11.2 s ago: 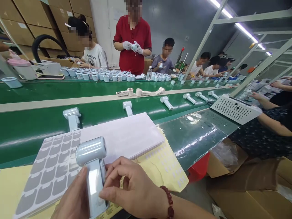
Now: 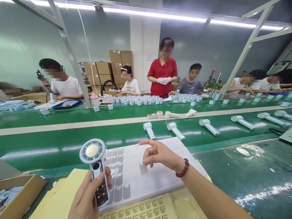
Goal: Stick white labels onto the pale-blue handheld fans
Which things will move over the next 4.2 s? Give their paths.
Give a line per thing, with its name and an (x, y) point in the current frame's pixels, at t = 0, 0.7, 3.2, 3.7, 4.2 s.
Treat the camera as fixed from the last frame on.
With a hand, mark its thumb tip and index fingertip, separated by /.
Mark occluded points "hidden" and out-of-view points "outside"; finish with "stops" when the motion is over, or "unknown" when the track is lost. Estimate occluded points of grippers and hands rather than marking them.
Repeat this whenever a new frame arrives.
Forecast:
pale-blue handheld fan: (97, 170) (112, 183) hidden hidden (123, 188)
grey-white label: (143, 168) outside hidden hidden hidden
left hand: (105, 169)/(106, 165) (119, 176)/(120, 172) unknown
right hand: (142, 166)/(137, 147) outside/(133, 175) outside outside outside

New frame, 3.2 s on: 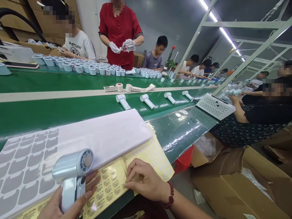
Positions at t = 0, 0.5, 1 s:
right hand: (121, 190)/(130, 187) outside/(76, 209) outside/(61, 209)

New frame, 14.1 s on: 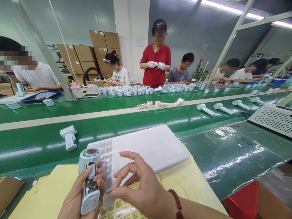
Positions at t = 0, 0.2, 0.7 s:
pale-blue handheld fan: (90, 178) (100, 179) (102, 180)
grey-white label: (109, 200) (107, 208) (107, 204)
left hand: (92, 171)/(98, 162) (102, 171)/(104, 164) (105, 170)/(105, 163)
right hand: (108, 195)/(117, 157) (101, 215)/(117, 163) (98, 211)/(115, 162)

